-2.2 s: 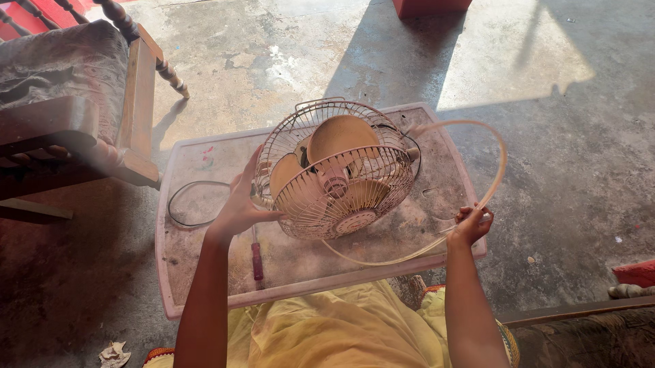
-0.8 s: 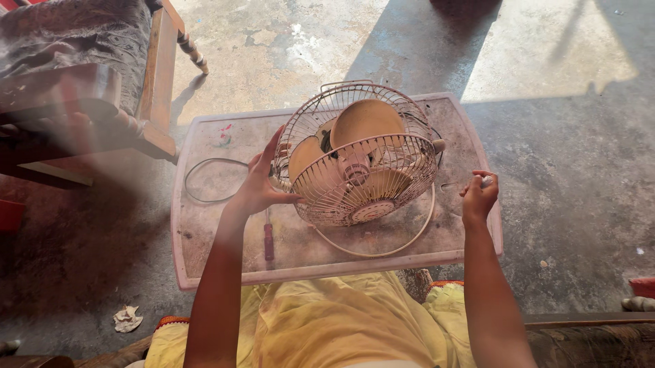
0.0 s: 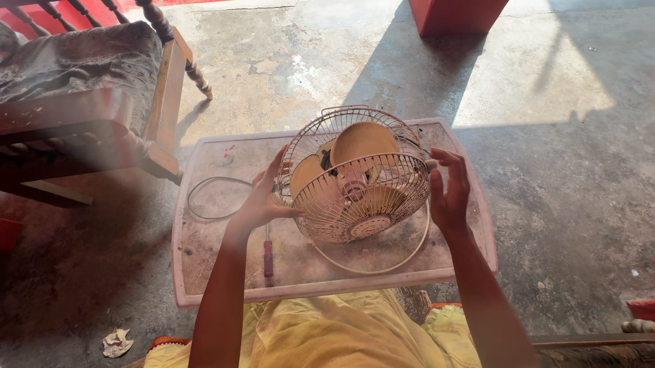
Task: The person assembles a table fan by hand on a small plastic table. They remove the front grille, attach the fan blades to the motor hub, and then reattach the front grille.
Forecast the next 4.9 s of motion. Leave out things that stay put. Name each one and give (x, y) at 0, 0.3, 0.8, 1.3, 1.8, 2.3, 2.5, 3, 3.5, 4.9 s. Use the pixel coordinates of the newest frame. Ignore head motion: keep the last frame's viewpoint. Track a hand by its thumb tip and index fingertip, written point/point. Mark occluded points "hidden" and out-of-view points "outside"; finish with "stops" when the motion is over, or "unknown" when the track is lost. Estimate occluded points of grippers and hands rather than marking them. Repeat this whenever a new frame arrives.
front wire grille: (361, 199) (356, 199) (351, 191) (358, 169) (388, 171) (460, 160) (490, 160) (506, 172) (467, 198) (437, 198)
left hand: (306, 218)/(285, 148) (303, 216)/(282, 147) (274, 178)/(278, 153) (266, 170)/(272, 165) (272, 164)/(283, 146) (280, 164)/(282, 142) (288, 169)/(283, 144) (288, 179)/(280, 143) (286, 184)/(280, 143) (279, 188)/(277, 143)
right hand: (434, 169)/(434, 154) (395, 154)/(398, 159) (404, 122)/(414, 148) (437, 138)/(433, 156) (459, 184)/(451, 198) (490, 205)/(482, 211) (507, 215)/(500, 227) (510, 226)/(509, 238) (504, 252)/(484, 247) (458, 210)/(470, 211)

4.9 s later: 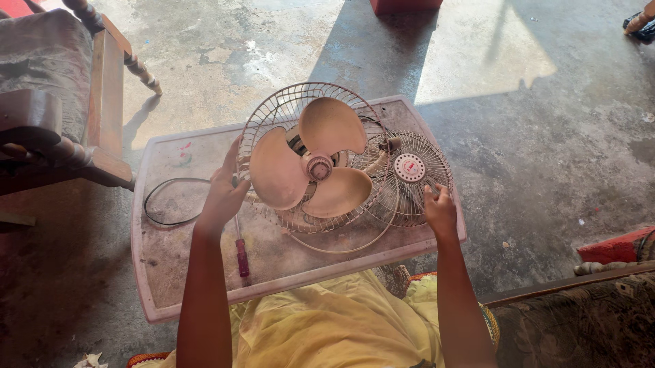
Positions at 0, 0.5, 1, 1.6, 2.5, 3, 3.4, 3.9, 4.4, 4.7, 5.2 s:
table fan body with rear wire guard: (316, 159) (315, 163) (316, 161) (293, 170) (286, 168) stops
beige three-blade propeller: (318, 168) (318, 168) (318, 168) (318, 168) (288, 166) stops
left hand: (245, 184)/(237, 137) (243, 179)/(233, 137) (244, 181)/(221, 146) (216, 190)/(206, 179) stops
right hand: (428, 187)/(438, 187) (395, 152)/(393, 145) (400, 144)/(390, 146) (381, 152)/(375, 151) (275, 188)/(281, 155) (287, 187)/(271, 156) (271, 188)/(280, 155) (285, 187)/(265, 159) (279, 187)/(273, 157) (296, 181)/(269, 170) (271, 186)/(274, 155)

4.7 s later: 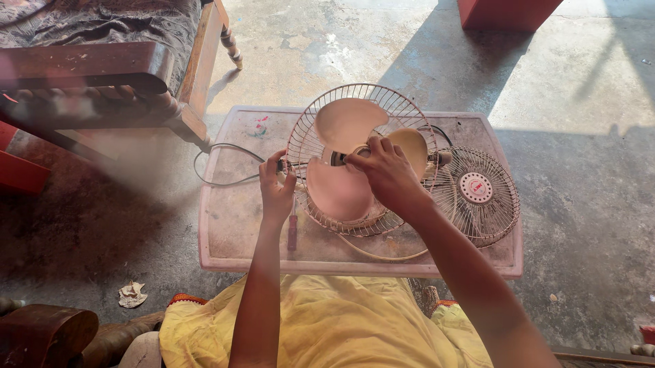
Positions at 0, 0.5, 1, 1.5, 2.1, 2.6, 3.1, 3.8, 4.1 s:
right hand: (372, 173)/(349, 157) (348, 172)/(357, 144) (351, 167)/(363, 142) (360, 174)/(353, 149) (340, 172)/(362, 145) (368, 169)/(349, 152) (344, 173)/(371, 147) (370, 170)/(349, 154) (350, 167)/(368, 141)

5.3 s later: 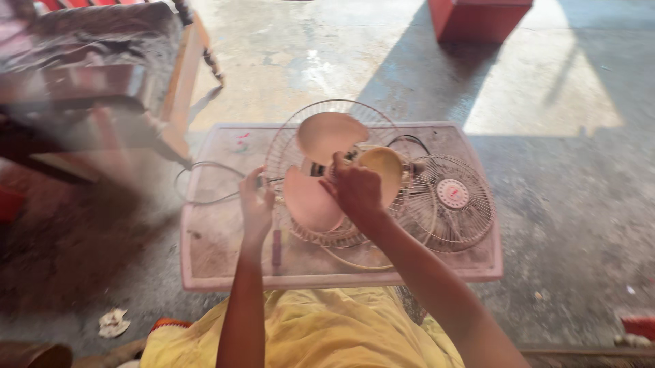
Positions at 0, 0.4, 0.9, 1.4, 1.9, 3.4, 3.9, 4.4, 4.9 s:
left hand: (273, 186)/(263, 169) (277, 188)/(269, 169) (277, 188)/(269, 169) (270, 190)/(260, 169) (268, 190)/(258, 169) (300, 208)/(287, 181) (299, 209)/(288, 182) (293, 193)/(271, 168) (319, 179)/(298, 149)
right hand: (320, 182)/(339, 156) (335, 186)/(342, 159) (327, 184)/(348, 160) (343, 183)/(324, 175) (321, 190)/(327, 159) (330, 186)/(336, 163) (325, 182)/(336, 165) (329, 183)/(349, 164) (340, 182)/(344, 148)

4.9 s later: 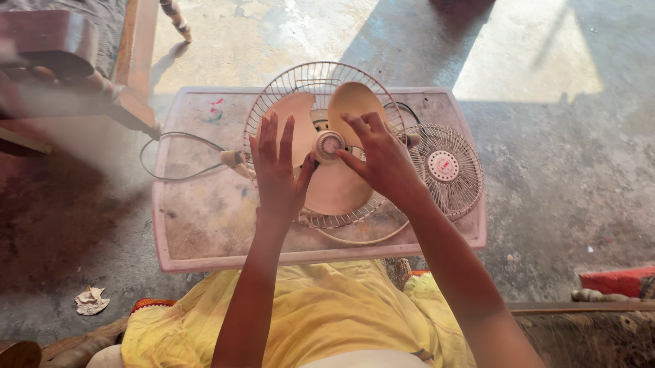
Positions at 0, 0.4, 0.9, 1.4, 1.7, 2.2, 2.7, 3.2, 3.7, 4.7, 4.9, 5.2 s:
left hand: (314, 153)/(290, 118) (332, 163)/(304, 123) (302, 142)/(268, 114) (295, 146)/(261, 117) (276, 144)/(259, 125) (251, 128)/(251, 118) (254, 128)/(252, 115) stops
right hand: (338, 156)/(343, 117) (340, 156)/(339, 128) (385, 151)/(389, 130) (329, 158)/(342, 128) (316, 158)/(335, 132) (316, 153)/(340, 127) (336, 161)/(311, 142) (324, 159)/(325, 128) (312, 157)/(336, 127) (324, 165)/(319, 128) (329, 167)/(317, 130) (333, 166)/(314, 132)

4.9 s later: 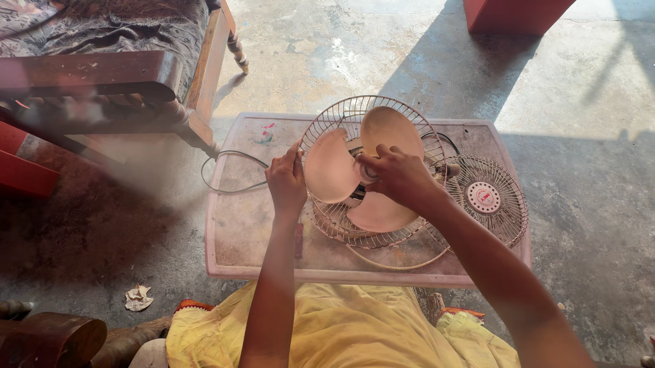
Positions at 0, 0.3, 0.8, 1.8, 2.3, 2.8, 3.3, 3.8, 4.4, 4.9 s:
left hand: (300, 155)/(299, 143) (301, 155)/(299, 142) (297, 153)/(297, 141) (297, 159)/(296, 145) (298, 159)/(297, 144) (298, 162)/(297, 145) (297, 151)/(296, 146) (314, 143)/(299, 133) (333, 172)/(297, 140) (342, 189)/(291, 149)
right hand: (367, 194)/(357, 158) (371, 193)/(354, 160) (400, 192)/(402, 182) (360, 188)/(366, 156) (366, 182)/(369, 151) (361, 186)/(370, 156) (434, 150)/(444, 138) (437, 158)/(434, 152) (433, 163)/(446, 144) (441, 151)/(430, 132)

